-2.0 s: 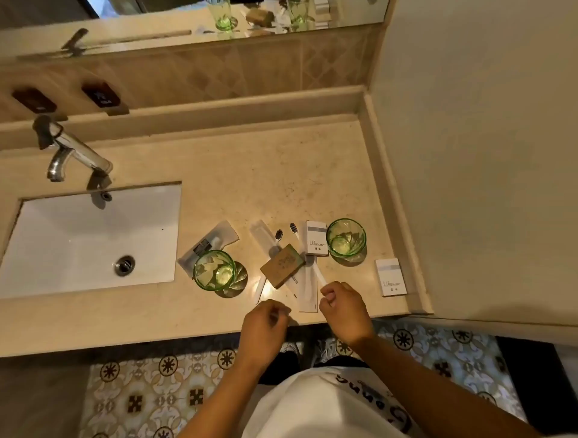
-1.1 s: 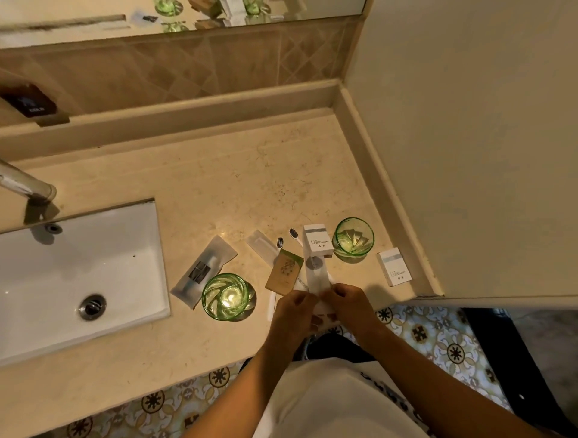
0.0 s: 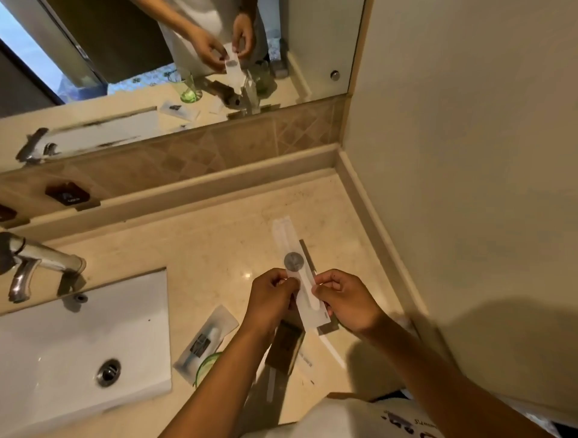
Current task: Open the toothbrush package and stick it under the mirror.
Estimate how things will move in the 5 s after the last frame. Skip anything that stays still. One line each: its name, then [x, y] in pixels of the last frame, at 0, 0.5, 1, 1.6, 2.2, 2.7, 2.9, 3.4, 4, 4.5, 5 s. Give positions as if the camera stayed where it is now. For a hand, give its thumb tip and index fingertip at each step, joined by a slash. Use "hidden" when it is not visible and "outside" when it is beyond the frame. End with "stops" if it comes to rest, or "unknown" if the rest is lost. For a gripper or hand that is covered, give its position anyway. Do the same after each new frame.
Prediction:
translucent toothbrush packet with round gray label: [300, 273] [323, 215] [328, 215] [329, 213] [338, 206] [340, 203] stops
left hand: [293, 284]/[299, 282] [317, 214]/[320, 216] [325, 211]/[322, 216] [325, 213]/[323, 200] [335, 209]/[333, 190] [338, 209]/[335, 189] [338, 209]/[335, 190] [326, 209]/[321, 192] [276, 276]/[276, 278] [285, 379]/[295, 378] [292, 399]/[299, 378]
right hand: [315, 289]/[312, 286] [338, 217]/[337, 217] [337, 214]/[339, 211] [326, 235]/[331, 221] [329, 235]/[341, 216] [326, 230]/[343, 213] [326, 230]/[343, 212] [328, 223]/[334, 211] [302, 282]/[296, 286] [315, 375]/[315, 366] [301, 366]/[311, 351]

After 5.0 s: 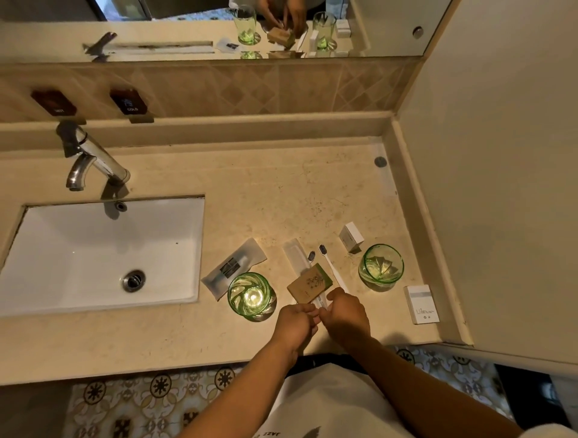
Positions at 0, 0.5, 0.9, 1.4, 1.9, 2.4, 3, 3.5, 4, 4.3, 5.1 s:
translucent toothbrush packet with round gray label: [300, 263] [307, 264] [327, 269] [312, 245] [314, 217] [337, 189] [348, 166] [357, 162] [356, 167] [356, 168] [361, 170]
left hand: [309, 329]/[318, 313] [322, 329]/[331, 310] [328, 312]/[330, 301] [315, 274]/[321, 272] [312, 231]/[313, 241] [328, 187]/[331, 199] [344, 168]/[345, 176] [354, 166]/[352, 172] [353, 167]/[344, 167] [351, 169]/[350, 152] [360, 169]/[356, 151]
right hand: [320, 305]/[330, 296] [323, 307]/[329, 309] [332, 299]/[332, 302] [326, 265]/[328, 257] [322, 236]/[321, 238] [345, 205]/[340, 205] [358, 183]/[361, 194] [367, 183]/[367, 194] [367, 185]/[370, 197] [348, 189]/[355, 180] [351, 192]/[358, 183]

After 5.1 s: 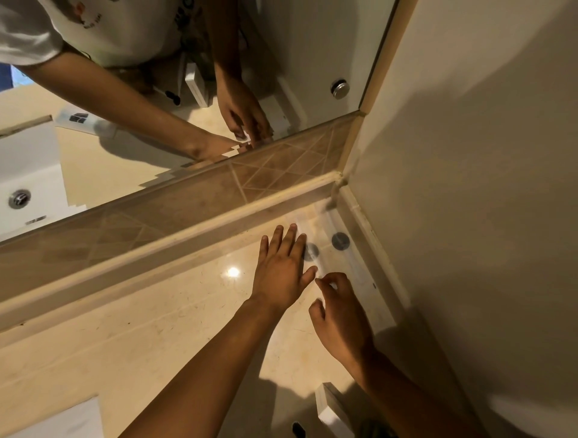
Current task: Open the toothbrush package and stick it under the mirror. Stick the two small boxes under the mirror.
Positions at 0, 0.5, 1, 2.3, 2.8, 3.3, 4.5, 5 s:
small white box with gray stripe: outside outside outside outside outside outside [302, 404] [271, 270]
left hand: [315, 265]/[302, 233] [309, 270]/[298, 243] [287, 395]/[294, 382] outside outside outside outside/[282, 410] [268, 296]/[276, 276]
right hand: [312, 305]/[318, 285] [315, 307]/[320, 285] [376, 371]/[368, 358] outside outside outside [322, 425]/[322, 395] [287, 287]/[281, 256]

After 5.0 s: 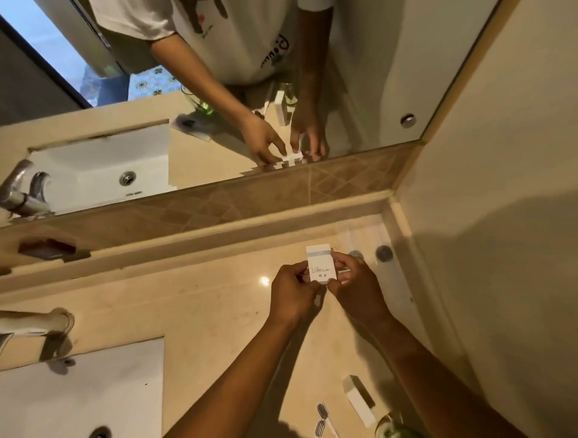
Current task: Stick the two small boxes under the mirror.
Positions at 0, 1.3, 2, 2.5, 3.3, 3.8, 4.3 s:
small white box with gray stripe: [321, 264] [321, 240] stops
small white box with gray stripe: [359, 401] [359, 401] [359, 401] [359, 401] [351, 398] [316, 344] [290, 292]
left hand: [316, 283]/[326, 267] [306, 259]/[302, 245] [214, 409]/[226, 402] outside/[226, 437] [338, 410]/[347, 382] [293, 359]/[302, 347] [274, 311]/[277, 298]
right hand: [332, 281]/[331, 254] [327, 251]/[332, 237] [265, 402]/[254, 398] [258, 422]/[246, 414] [354, 388]/[354, 359] [322, 320]/[320, 312] [300, 289]/[294, 290]

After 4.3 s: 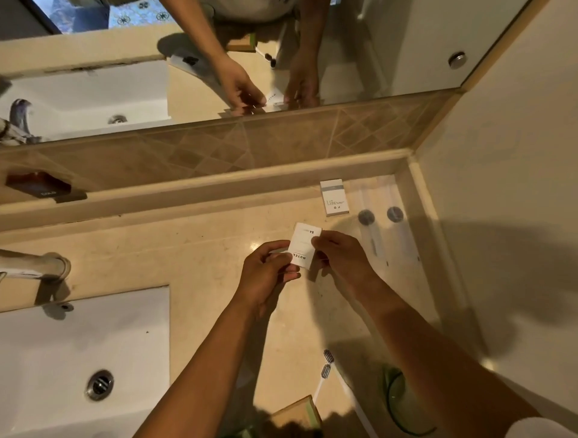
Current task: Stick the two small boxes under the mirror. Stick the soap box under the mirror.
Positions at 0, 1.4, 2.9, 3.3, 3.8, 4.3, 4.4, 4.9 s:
small white box with gray stripe: [303, 245] [308, 225] [311, 200] [314, 208] stops
brown soap box with green edge: [296, 417] [296, 417] [296, 417] [296, 417] [296, 417] [282, 411] [281, 417] [315, 349]
left hand: [288, 262]/[290, 250] [301, 243]/[305, 233] [309, 238]/[301, 213] [251, 320]/[250, 310] outside outside outside [312, 386]/[301, 343]
right hand: [315, 241]/[309, 243] [313, 246]/[309, 218] [335, 238]/[336, 217] [319, 314]/[311, 302] [285, 437]/[273, 408] outside/[277, 404] outside/[279, 397] [327, 383]/[322, 324]

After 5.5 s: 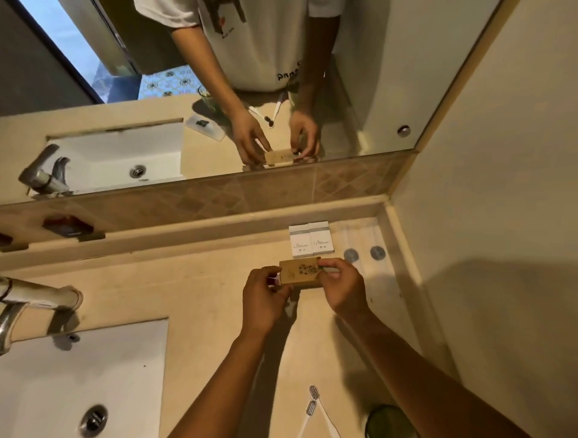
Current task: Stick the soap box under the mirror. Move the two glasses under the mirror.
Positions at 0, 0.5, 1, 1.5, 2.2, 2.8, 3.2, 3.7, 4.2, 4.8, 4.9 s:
brown soap box with green edge: [300, 271] [306, 233] stops
green drinking glass: [390, 424] [390, 424] [390, 424] [390, 424] [390, 424] [390, 434] [361, 425] [259, 376] [251, 310] [262, 253] [261, 250]
left hand: [289, 284]/[283, 267] [290, 245]/[289, 232] [291, 240]/[291, 229] [296, 241]/[293, 229] [325, 367]/[341, 371] outside outside/[358, 432] [238, 423]/[230, 372] [232, 338]/[229, 315] [247, 280]/[246, 255] [245, 277]/[245, 252]
right hand: [321, 272]/[320, 263] [321, 235]/[324, 224] [320, 235]/[326, 224] [320, 234]/[327, 222] [379, 350]/[371, 344] [413, 427]/[397, 421] [384, 415]/[366, 412] [281, 379]/[266, 376] [258, 328]/[257, 314] [265, 266]/[261, 251] [264, 263]/[260, 247]

